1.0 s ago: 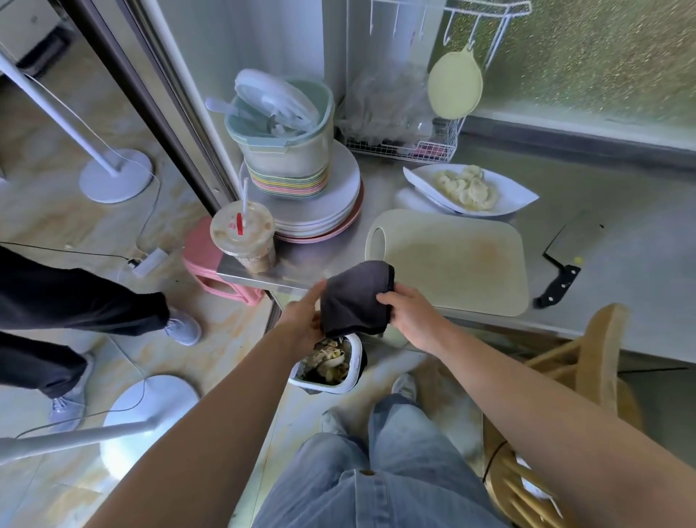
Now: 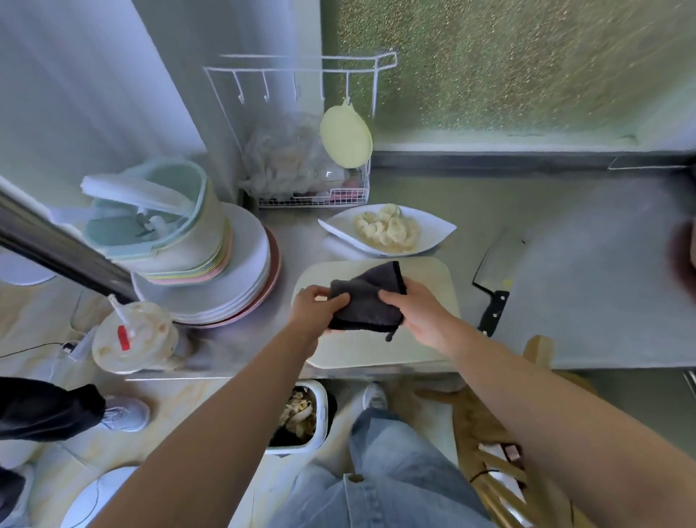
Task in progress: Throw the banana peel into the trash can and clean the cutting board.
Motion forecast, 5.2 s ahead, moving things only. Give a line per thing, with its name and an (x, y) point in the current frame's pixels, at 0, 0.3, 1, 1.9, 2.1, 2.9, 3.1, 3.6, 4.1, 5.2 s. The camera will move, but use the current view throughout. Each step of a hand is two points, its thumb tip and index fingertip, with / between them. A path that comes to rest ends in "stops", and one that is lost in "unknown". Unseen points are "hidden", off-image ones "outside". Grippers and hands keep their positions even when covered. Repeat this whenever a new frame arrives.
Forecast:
dark gray cloth: (367, 298) (423, 254) (412, 183) (400, 125) (377, 59) (367, 72) stops
cleaver with black handle: (497, 281) (497, 281) (497, 281) (497, 281) (497, 281) (497, 281) (497, 281) (493, 273) (484, 214) (423, 186)
white leaf-shaped dish of banana slices: (387, 230) (387, 230) (387, 230) (387, 230) (387, 230) (387, 230) (387, 230) (387, 230) (388, 234) (404, 241)
left hand: (347, 295)/(336, 295) (358, 253)/(356, 254) (338, 211)/(333, 206) (375, 99)/(367, 102) (347, 23)/(328, 22) (383, 126)/(387, 116) (395, 207)/(396, 203) (358, 228)/(349, 208) (337, 221)/(321, 215) (347, 212)/(352, 219)
right hand: (378, 292)/(375, 281) (435, 240)/(431, 232) (425, 176)/(420, 173) (422, 116)/(403, 117) (406, 60)/(414, 31) (447, 116)/(437, 116) (471, 211)/(467, 209) (490, 291)/(518, 265) (483, 236)/(491, 216) (454, 191)/(430, 180)

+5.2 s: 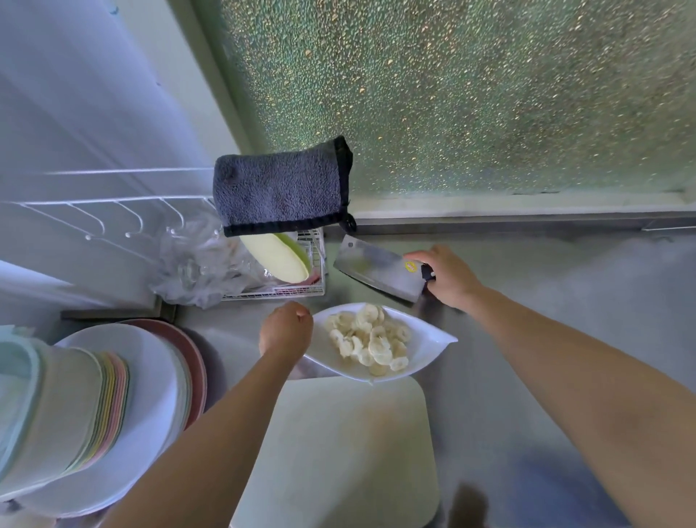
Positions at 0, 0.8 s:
right hand: (437, 277)/(407, 258) (404, 280)/(400, 278)

